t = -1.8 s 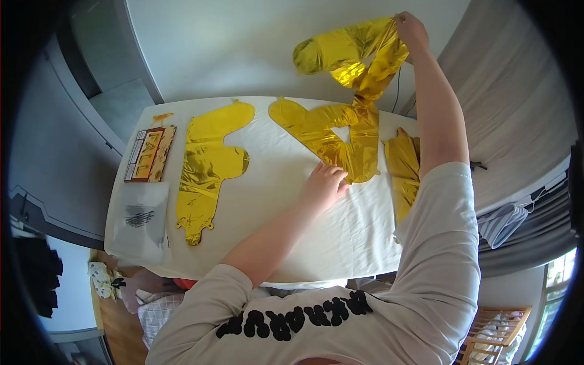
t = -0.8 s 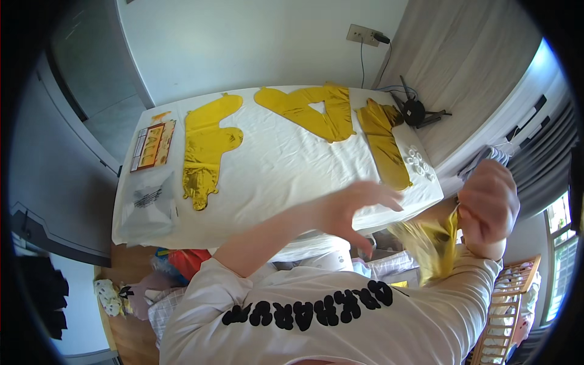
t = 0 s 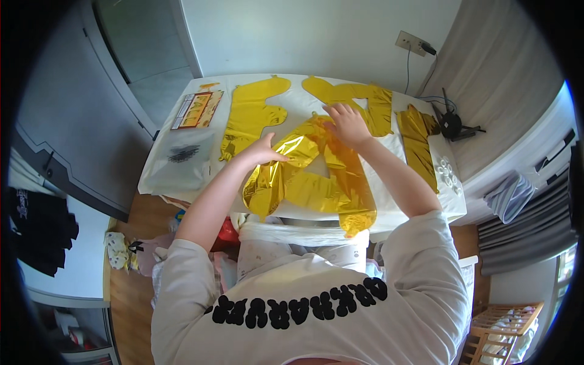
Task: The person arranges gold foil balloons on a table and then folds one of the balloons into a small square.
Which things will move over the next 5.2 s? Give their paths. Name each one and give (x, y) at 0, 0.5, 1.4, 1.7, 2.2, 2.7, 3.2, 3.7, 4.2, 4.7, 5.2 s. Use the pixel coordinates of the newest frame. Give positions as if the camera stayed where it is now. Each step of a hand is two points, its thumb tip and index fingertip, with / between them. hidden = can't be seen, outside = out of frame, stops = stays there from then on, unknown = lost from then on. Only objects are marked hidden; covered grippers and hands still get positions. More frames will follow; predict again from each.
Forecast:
gold foil letter A balloon: (315, 173) (313, 161) (285, 147) stops
gold foil letter F balloon: (248, 117) (248, 117) (248, 117) (250, 116) (249, 114) (253, 115) (303, 68) (352, 91) (332, 158) (332, 166) (319, 151)
left hand: (288, 160)/(274, 135) (292, 167)/(284, 139) (263, 149)/(249, 129) (238, 145)/(227, 135) (229, 151)/(221, 140) (240, 160)/(230, 138) (243, 162)/(239, 149) (240, 161)/(236, 147) (314, 206)/(317, 186) (317, 216)/(321, 196) (308, 197)/(310, 179)
right hand: (326, 123)/(327, 111) (334, 153)/(334, 134) (328, 125)/(330, 112) (241, 162)/(237, 156) (238, 154)/(238, 149) (251, 131)/(253, 121) (342, 51)/(348, 52) (350, 121)/(339, 116) (323, 224)/(317, 208) (344, 149)/(349, 145) (326, 120)/(330, 110)

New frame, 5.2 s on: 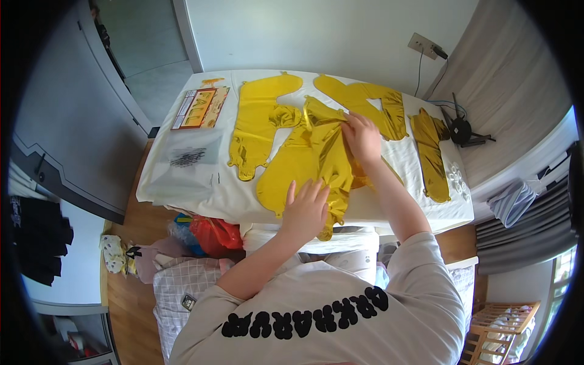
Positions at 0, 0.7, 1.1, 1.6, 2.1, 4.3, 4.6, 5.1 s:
left hand: (326, 206)/(328, 187) (324, 217)/(321, 192) (331, 207)/(328, 181) (321, 208)/(316, 180) (316, 208)/(315, 179) (428, 212)/(428, 185) stops
right hand: (344, 124)/(347, 114) (352, 114)/(357, 111) (349, 146)/(356, 128) (346, 149)/(355, 130) (345, 147)/(352, 129) (435, 189)/(437, 187) (439, 187)/(437, 185) (446, 161)/(448, 159)

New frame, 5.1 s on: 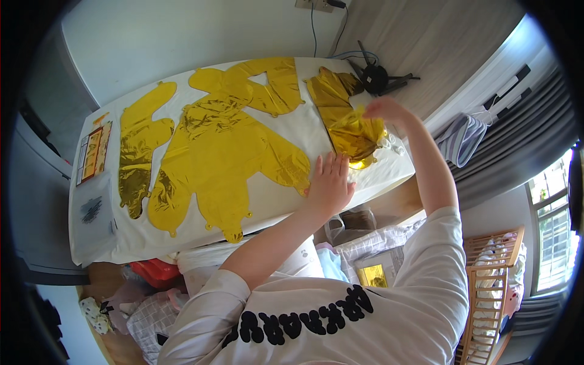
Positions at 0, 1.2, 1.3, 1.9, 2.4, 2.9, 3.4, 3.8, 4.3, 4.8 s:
gold foil letter L balloon: (345, 117) (358, 132) (348, 164) (339, 212) (236, 146) (234, 152) (233, 152) (237, 149) (236, 149) (242, 147)
left hand: (352, 183)/(344, 155) (324, 123)/(353, 131) (319, 130)/(360, 139) (328, 252)/(333, 240) (230, 180)/(220, 154) (214, 191)/(204, 169) (214, 191)/(203, 168) (216, 193)/(208, 165) (217, 192)/(210, 160) (215, 171)/(214, 149)
right hand: (363, 117)/(366, 115) (378, 193)/(379, 185) (350, 245)/(345, 240) (372, 186)/(356, 176) (265, 101)/(262, 91) (239, 92)/(248, 97) (246, 88)/(244, 93) (258, 78)/(263, 85) (260, 80)/(257, 86) (279, 93)/(285, 82)

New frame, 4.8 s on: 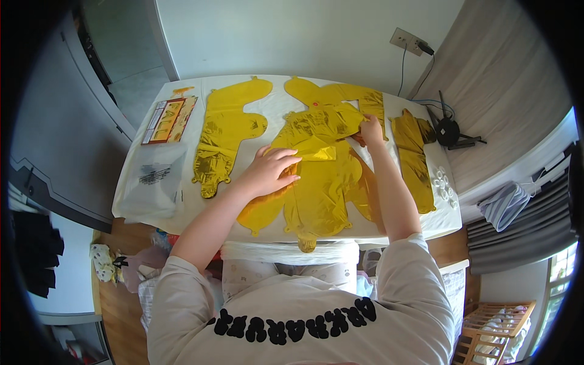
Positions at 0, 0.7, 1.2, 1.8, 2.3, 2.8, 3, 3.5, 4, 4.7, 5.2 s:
gold foil letter L balloon: (318, 162) (312, 166) (316, 164) (310, 166) (311, 168) (306, 170) (306, 170) (308, 169) (309, 171) stops
left hand: (295, 179)/(298, 159) (288, 173)/(291, 157) (293, 166)/(304, 152) (281, 146)/(280, 132) (285, 151)/(287, 134) (283, 144)/(286, 130) (286, 141)/(286, 127) (303, 149)/(300, 129) (300, 150)/(297, 129) (305, 150)/(302, 129) (306, 150)/(301, 130)
right hand: (362, 122)/(368, 113) (350, 118)/(356, 106) (354, 125)/(359, 109) (343, 165)/(344, 153) (338, 224)/(342, 205) (320, 250)/(327, 216) (321, 249)/(320, 225) (322, 244)/(315, 235) (360, 148)/(363, 139) (349, 114)/(355, 115) (316, 101)/(314, 101)

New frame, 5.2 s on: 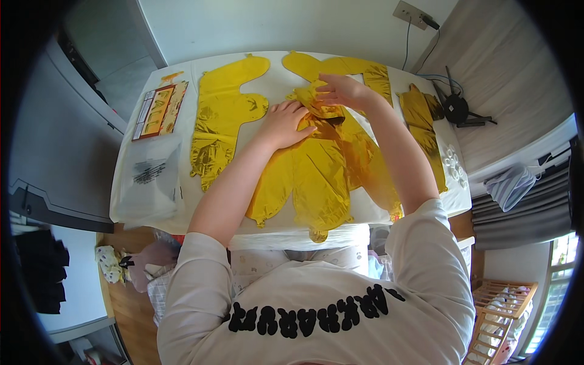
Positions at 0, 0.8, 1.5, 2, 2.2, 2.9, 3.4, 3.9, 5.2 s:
left hand: (313, 130)/(305, 108) (313, 128)/(303, 93) (311, 133)/(307, 107) stops
right hand: (321, 77)/(318, 77) (324, 99)/(321, 87) (320, 100)/(319, 84) (379, 134)/(385, 135) (391, 176)/(400, 178) (319, 170)/(315, 158) (335, 137)/(337, 118) (325, 146)/(330, 117) (324, 133)/(323, 113)

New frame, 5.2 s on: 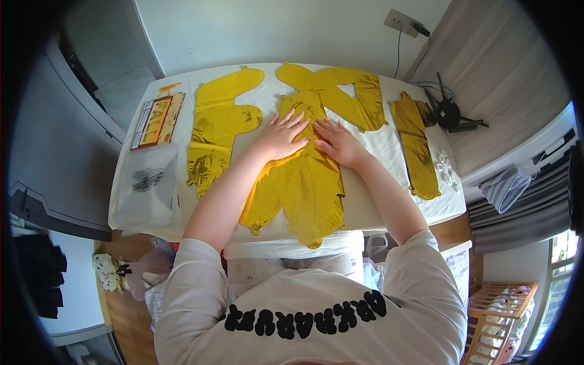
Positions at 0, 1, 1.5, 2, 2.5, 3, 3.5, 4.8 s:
gold foil letter A balloon: (303, 167) (298, 170) (298, 164) (296, 165) (296, 163) (298, 161) (289, 167) (304, 164)
left hand: (308, 141)/(305, 119) (303, 132)/(304, 110) (327, 207)/(340, 179) (331, 217)/(344, 193) (331, 228)/(344, 188) (334, 226)/(348, 190) (237, 198)/(224, 187) (338, 177)/(336, 159)

